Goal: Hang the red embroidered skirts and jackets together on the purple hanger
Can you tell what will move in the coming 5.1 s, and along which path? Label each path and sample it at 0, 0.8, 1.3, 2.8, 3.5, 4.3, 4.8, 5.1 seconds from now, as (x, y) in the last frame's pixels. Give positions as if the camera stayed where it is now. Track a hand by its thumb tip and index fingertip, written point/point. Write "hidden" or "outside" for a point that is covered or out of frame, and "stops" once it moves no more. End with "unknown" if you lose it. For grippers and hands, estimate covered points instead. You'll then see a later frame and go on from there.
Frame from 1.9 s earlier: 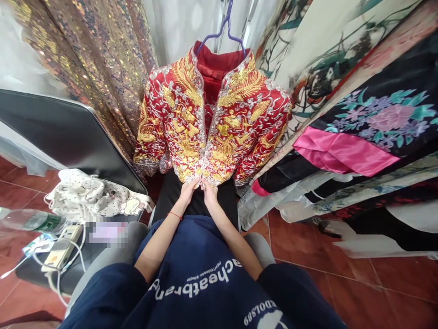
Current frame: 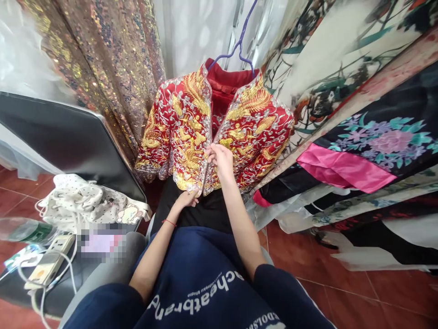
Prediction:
red and gold embroidered jacket: (212, 137) (211, 130) (212, 125) (217, 114) (212, 117) (217, 121) (213, 123) (211, 127)
left hand: (201, 191)/(195, 194) (209, 156)/(209, 157) (208, 149)/(207, 150) (185, 63)/(181, 74) (177, 84)/(171, 98) (180, 84)/(173, 100) stops
right hand: (211, 143)/(208, 149) (212, 118)/(208, 124) (216, 103)/(211, 110) (271, 82)/(272, 96) (267, 98)/(266, 114) (235, 112)/(236, 113) (217, 103)/(215, 117) (216, 109)/(217, 115)

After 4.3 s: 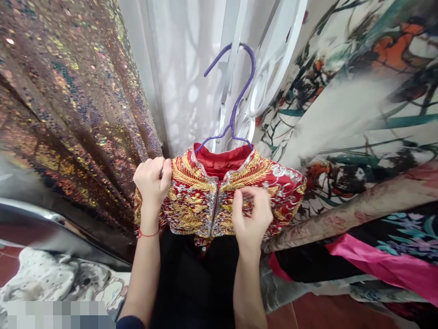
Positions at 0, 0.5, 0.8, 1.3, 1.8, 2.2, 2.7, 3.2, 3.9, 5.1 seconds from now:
red and gold embroidered jacket: (216, 198) (212, 199) (209, 205) (210, 213) (212, 198) (215, 189) (214, 189) (215, 187) (223, 188) (221, 199)
left hand: (168, 160)/(161, 178) (170, 154)/(165, 171) (169, 157)/(164, 173) (169, 165)/(164, 182) (179, 193)/(166, 183) (206, 222)/(202, 229) (207, 221)/(205, 226) (201, 224)/(194, 233) (182, 227)/(178, 234) (122, 158)/(123, 149)
right hand: (239, 190)/(239, 189) (215, 178)/(214, 189) (213, 187)/(216, 186) (218, 190)/(219, 198) (211, 226)/(215, 235) (205, 227)/(207, 237) (208, 221)/(206, 228) (201, 225)/(201, 234) (198, 229)/(198, 228) (233, 170)/(246, 170)

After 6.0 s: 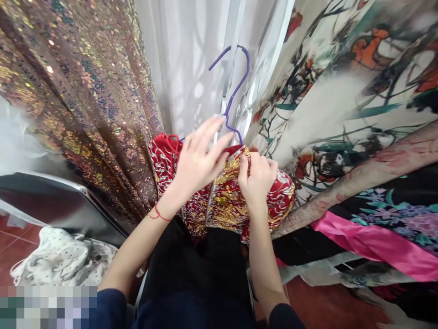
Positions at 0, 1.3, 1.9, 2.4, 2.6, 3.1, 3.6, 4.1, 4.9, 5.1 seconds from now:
red and gold embroidered jacket: (240, 192) hidden (244, 312) (227, 278) (227, 279) (225, 295) (235, 314) (249, 242) (67, 188) (18, 192)
left hand: (226, 153)/(235, 139) (252, 175)/(259, 171) (216, 279)/(213, 254) (197, 263)/(195, 259) (196, 271)/(195, 263) (177, 231)/(184, 221) unknown

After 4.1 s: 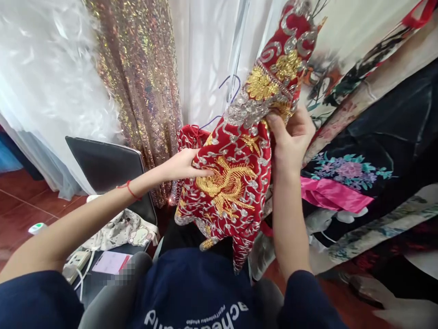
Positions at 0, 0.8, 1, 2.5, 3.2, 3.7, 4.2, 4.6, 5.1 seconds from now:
red and gold embroidered jacket: (236, 169) (128, 152) (104, 150) (110, 166) (108, 159) (111, 156) stops
red embroidered skirt: (190, 146) (190, 146) (190, 146) (190, 146) (190, 146) (190, 146) (210, 126) (212, 129) (214, 131)
left hand: (214, 174)/(212, 160) (97, 128)/(100, 126) (67, 133)/(73, 131) unknown
right hand: (264, 119)/(266, 112) (140, 152)/(131, 147) (113, 159)/(102, 153) (128, 178)/(107, 170) (124, 176)/(100, 168) (192, 148)/(192, 152) (202, 146)/(202, 150) (208, 150)/(205, 152) (204, 153)/(203, 154)

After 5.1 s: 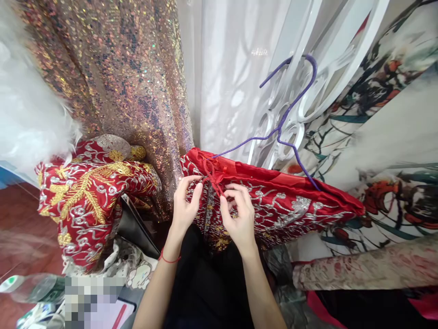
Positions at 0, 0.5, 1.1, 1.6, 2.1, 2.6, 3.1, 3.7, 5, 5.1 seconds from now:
left hand: (200, 184)/(201, 180) (203, 187)/(206, 195) (215, 208)/(217, 213) (204, 217)/(208, 218) (211, 191)/(207, 197) (190, 199)/(190, 203) (195, 205)/(194, 207) (196, 204)/(190, 194) (202, 190)/(207, 189) (202, 189)/(207, 189)
right hand: (225, 197)/(222, 197) (232, 195)/(228, 194) (220, 202)/(222, 198) (212, 203)/(208, 206) (211, 208)/(211, 203) (234, 214)/(234, 226) (265, 222)/(257, 237) (277, 221)/(277, 245) (207, 198)/(209, 205) (207, 198)/(209, 205)

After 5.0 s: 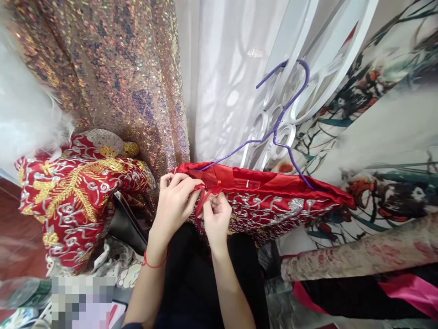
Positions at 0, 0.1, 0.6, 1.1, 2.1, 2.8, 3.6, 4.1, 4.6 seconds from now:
red embroidered skirt: (257, 203) (256, 204) (258, 202) (255, 201) (257, 205) (254, 210) (256, 205) (261, 226) (226, 272)
left hand: (198, 188)/(203, 187) (198, 187)/(203, 188) (197, 190)/(205, 189) (209, 210)/(214, 188) (211, 189)/(217, 182) (164, 177)/(173, 161) (184, 152)/(184, 160) (193, 178)/(195, 182) (237, 282)/(219, 228)
right hand: (203, 196)/(204, 203) (203, 196)/(205, 203) (205, 197)/(205, 198) (205, 196)/(207, 199) (201, 216)/(203, 223) (282, 204)/(302, 189) (339, 213)/(332, 211) (329, 232)/(337, 230) (260, 287)/(266, 274)

